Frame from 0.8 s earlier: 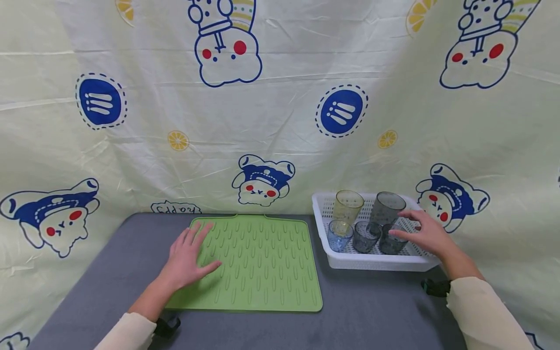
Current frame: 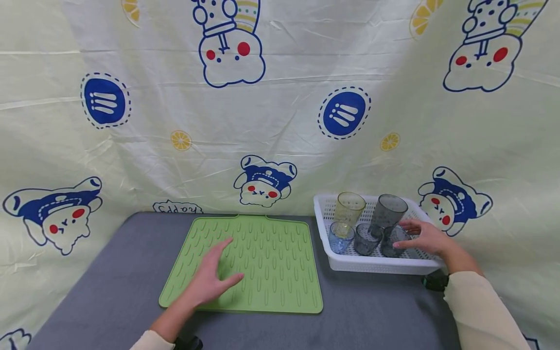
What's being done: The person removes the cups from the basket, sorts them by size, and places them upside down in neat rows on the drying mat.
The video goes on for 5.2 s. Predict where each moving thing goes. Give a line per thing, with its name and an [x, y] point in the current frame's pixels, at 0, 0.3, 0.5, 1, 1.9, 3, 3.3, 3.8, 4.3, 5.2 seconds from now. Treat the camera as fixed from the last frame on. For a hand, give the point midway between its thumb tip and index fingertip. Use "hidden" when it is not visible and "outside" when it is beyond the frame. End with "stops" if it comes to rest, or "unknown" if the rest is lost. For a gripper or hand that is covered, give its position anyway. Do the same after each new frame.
small dark gray glass cup: [395, 242] [395, 242] [395, 242] [394, 242] [400, 238] [397, 233] [388, 232] [371, 232] [352, 233] [334, 239]
left hand: [249, 253] [256, 258] [259, 259] [264, 260] [274, 255] [293, 251] [294, 252] [300, 252] [309, 249] [319, 243]
right hand: [403, 233] [403, 234] [403, 236] [403, 237] [407, 233] [400, 225] [392, 224] [377, 227] [361, 232] [339, 238]

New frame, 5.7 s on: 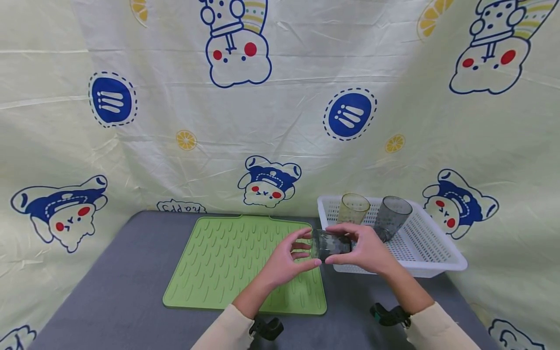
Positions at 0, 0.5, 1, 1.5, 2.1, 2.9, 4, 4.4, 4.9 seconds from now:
small dark gray glass cup: [331, 244] [327, 245] [322, 246] [314, 249] [311, 251] [301, 251] [277, 246] [275, 243] [268, 240]
left hand: [325, 241] [326, 243] [321, 243] [312, 247] [309, 248] [287, 251] [222, 270] [209, 273] [198, 277]
right hand: [334, 243] [332, 244] [332, 242] [331, 246] [329, 247] [319, 247] [294, 241] [292, 238] [284, 235]

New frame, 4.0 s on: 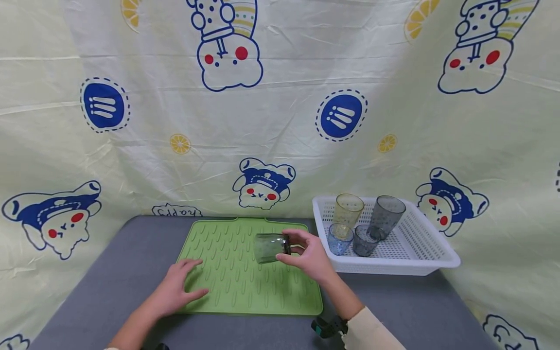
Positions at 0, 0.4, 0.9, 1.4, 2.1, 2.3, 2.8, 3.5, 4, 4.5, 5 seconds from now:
small dark gray glass cup: [272, 247] [270, 245] [263, 241] [253, 238] [238, 237] [232, 236] [221, 235] [212, 236] [209, 238] stops
left hand: [218, 273] [205, 277] [194, 281] stops
right hand: [289, 242] [287, 239] [280, 236] [269, 233] [252, 230] [247, 229] [236, 225] [225, 226] [219, 227] stops

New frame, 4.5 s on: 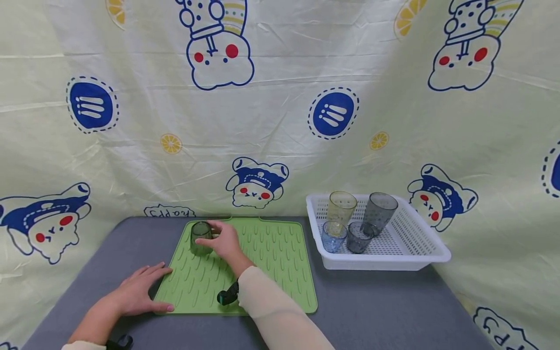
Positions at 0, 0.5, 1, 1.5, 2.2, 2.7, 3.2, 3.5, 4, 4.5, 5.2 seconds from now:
right hand: [211, 229] [213, 231] [226, 231] [252, 237] [293, 254] [332, 245] [364, 226] [371, 220] [373, 219] [370, 224] [367, 227]

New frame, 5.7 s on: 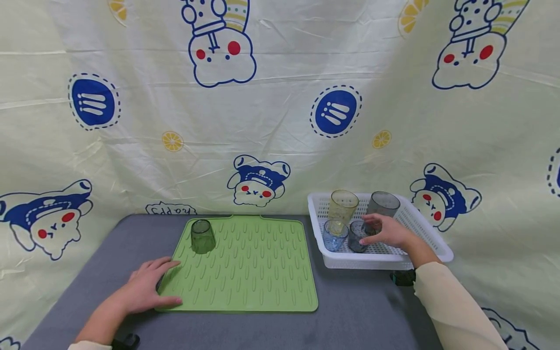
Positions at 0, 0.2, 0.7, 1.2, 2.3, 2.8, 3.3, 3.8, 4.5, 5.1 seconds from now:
small gray glass cup: [360, 236] [359, 237] [359, 236] [359, 236] [363, 231] [360, 231] [348, 232] [332, 236] [306, 243] [296, 245]
left hand: [195, 279] [200, 276] [215, 274] [230, 272] [254, 265] [264, 262] [275, 257] [278, 252] [283, 250] [289, 245]
right hand: [368, 228] [368, 229] [368, 231] [368, 232] [370, 225] [368, 224] [354, 225] [341, 231] [318, 241] [303, 243]

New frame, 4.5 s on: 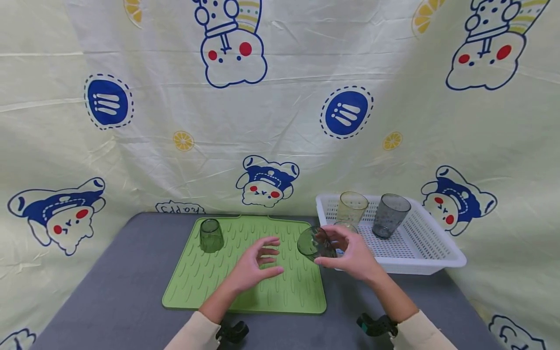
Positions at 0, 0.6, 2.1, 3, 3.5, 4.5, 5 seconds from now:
small gray glass cup: [316, 244] [306, 246] [294, 250] [281, 253] [274, 250] [269, 239] [268, 236]
left hand: [291, 251] [298, 246] [291, 248] [278, 251] [257, 257] [216, 274] [204, 278]
right hand: [326, 242] [312, 245] [308, 246] [299, 251] [290, 246] [283, 234] [282, 230]

